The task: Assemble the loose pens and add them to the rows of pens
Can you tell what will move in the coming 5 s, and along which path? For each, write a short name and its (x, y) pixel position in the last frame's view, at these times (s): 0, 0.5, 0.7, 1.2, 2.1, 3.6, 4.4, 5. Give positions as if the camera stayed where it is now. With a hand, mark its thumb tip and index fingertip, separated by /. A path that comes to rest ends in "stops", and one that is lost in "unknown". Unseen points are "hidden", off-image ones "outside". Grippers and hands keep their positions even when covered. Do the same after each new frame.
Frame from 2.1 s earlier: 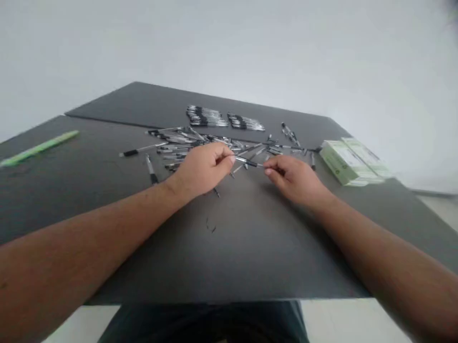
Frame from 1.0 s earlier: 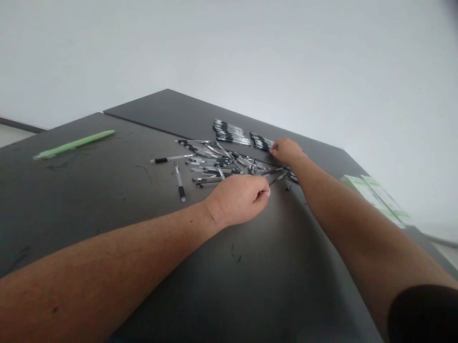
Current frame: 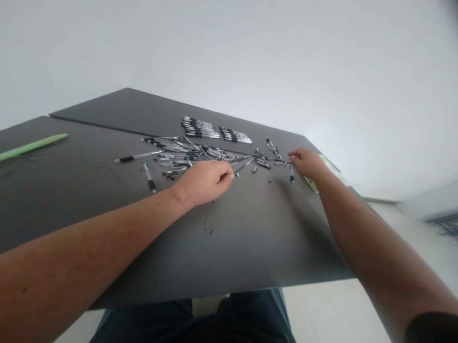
small bunch of black and clear pens: (273, 148) (273, 148) (273, 148) (275, 155) (262, 161) (264, 174) stops
right hand: (292, 157)/(288, 156) (273, 143)/(273, 137) (276, 144)/(275, 141) (266, 145)/(264, 142) (265, 165)/(261, 169) (255, 156)/(251, 150) (280, 153)/(272, 148) (305, 170)/(299, 169)

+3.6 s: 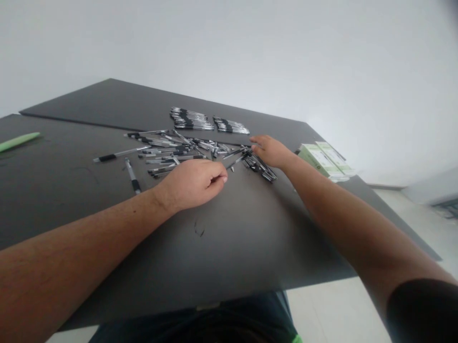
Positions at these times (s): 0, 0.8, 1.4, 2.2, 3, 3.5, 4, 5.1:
clear pen barrel with black grip: (292, 166) (292, 166) (292, 166) (300, 153) (288, 153) (270, 168) (294, 151) (277, 158)
right hand: (252, 147)/(247, 142) (278, 143)/(269, 138) (306, 160)/(300, 159) (301, 165)/(297, 166) (287, 155)/(278, 158) (270, 171)/(261, 170) (288, 148)/(285, 139) (274, 162)/(266, 158)

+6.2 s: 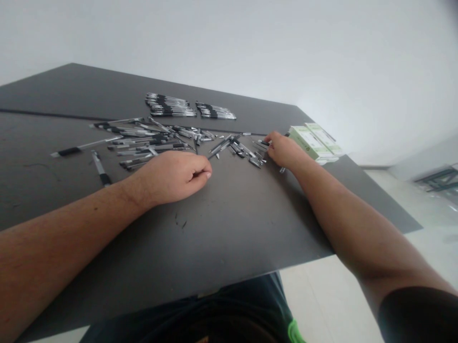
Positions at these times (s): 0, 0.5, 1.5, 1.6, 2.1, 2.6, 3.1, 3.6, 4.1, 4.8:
clear pen barrel with black grip: (266, 144) (252, 163) (249, 160) (249, 155) (246, 152) (244, 153) (243, 154) (243, 155) (234, 166) (230, 172)
thin ink refill: hidden (230, 159) (221, 161) (220, 159) (209, 138) (209, 139) (209, 140) (211, 143) (218, 164) hidden
left hand: (206, 174)/(204, 178) (217, 167)/(220, 157) (203, 152)/(204, 155) (201, 149)/(201, 152) (185, 126)/(179, 129) (186, 125)/(179, 131) (188, 125)/(180, 131) (192, 133)/(187, 136) (211, 166)/(215, 165) (211, 172)/(213, 173)
right hand: (271, 147)/(266, 141) (248, 169)/(237, 150) (247, 168)/(242, 153) (248, 161)/(245, 156) (248, 158)/(245, 158) (248, 158)/(244, 158) (247, 159)/(244, 158) (247, 159)/(242, 159) (241, 170)/(237, 168) (237, 176)/(235, 175)

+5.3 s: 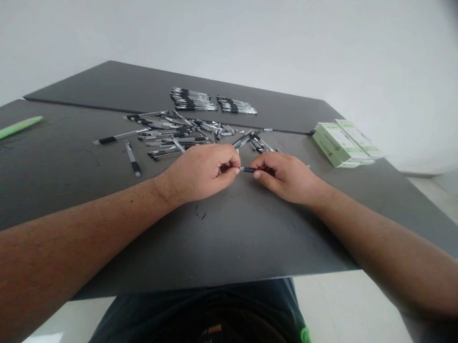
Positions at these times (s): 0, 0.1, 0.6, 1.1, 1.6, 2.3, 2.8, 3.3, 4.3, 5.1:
clear pen barrel with black grip: (250, 170) (251, 170) (262, 154) (264, 150) (269, 142) (269, 140) (263, 146) (260, 153) (254, 160) (251, 165)
small silver pen tip: hidden hidden hidden hidden hidden hidden (231, 134) (227, 147) (237, 155) (241, 163)
left hand: (233, 168)/(235, 171) (234, 170)/(235, 172) (219, 150)/(225, 145) (205, 138)/(209, 135) (228, 152)/(232, 151) (234, 149)/(232, 152) (225, 143)/(229, 136) (228, 149)/(225, 148) (238, 158)/(234, 155) (240, 165)/(237, 163)
right hand: (254, 175)/(251, 174) (255, 175)/(251, 174) (260, 159)/(259, 159) (261, 156)/(263, 156) (267, 147)/(266, 149) (269, 146)/(268, 147) (266, 152)/(264, 153) (263, 159)/(260, 158) (261, 166)/(256, 166) (255, 170)/(251, 171)

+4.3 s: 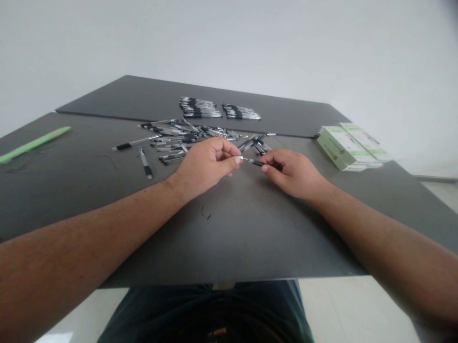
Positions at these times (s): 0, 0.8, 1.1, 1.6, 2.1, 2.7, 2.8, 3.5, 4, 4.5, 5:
small silver pen tip: (241, 158) (244, 166) stops
left hand: (242, 162)/(238, 158) (244, 168)/(241, 166) (244, 168)/(242, 166) (243, 167)/(240, 167) (241, 166)/(239, 168) (240, 167)/(240, 168) (241, 166)/(239, 167) (241, 165)/(239, 167) (242, 166)/(240, 167) stops

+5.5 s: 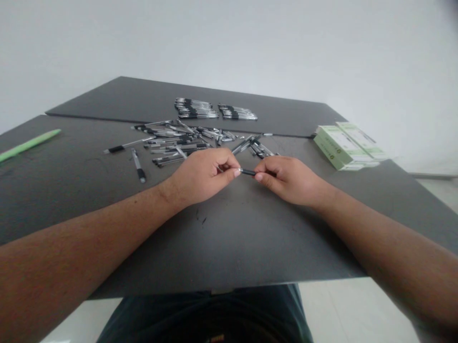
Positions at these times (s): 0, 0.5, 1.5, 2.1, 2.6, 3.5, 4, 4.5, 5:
clear pen barrel with black grip: (250, 172) (264, 152) (256, 163) (256, 174) (260, 165) (262, 158) (265, 153) (261, 159) (257, 165)
small silver pen tip: (240, 171) (251, 144) (244, 161) (244, 172) (247, 162) (253, 146) (253, 147) (247, 158) hidden
clear pen cap with black clip: hidden hidden hidden hidden hidden (237, 162) (235, 153) (238, 158) (242, 164)
left hand: (236, 172)/(235, 174) (233, 166)/(232, 166) (232, 167)/(233, 168) (232, 167)/(233, 167) (232, 168)/(234, 168) (235, 164)/(237, 163) (228, 158)/(238, 149) (231, 163)/(235, 158) (232, 168)/(238, 162)
right hand: (254, 177)/(256, 180) (266, 159)/(267, 159) (261, 168)/(251, 166) (260, 179)/(255, 184) (261, 172)/(253, 175) (252, 174)/(242, 172) (270, 159)/(264, 160) (269, 164)/(261, 164) (266, 168)/(257, 168)

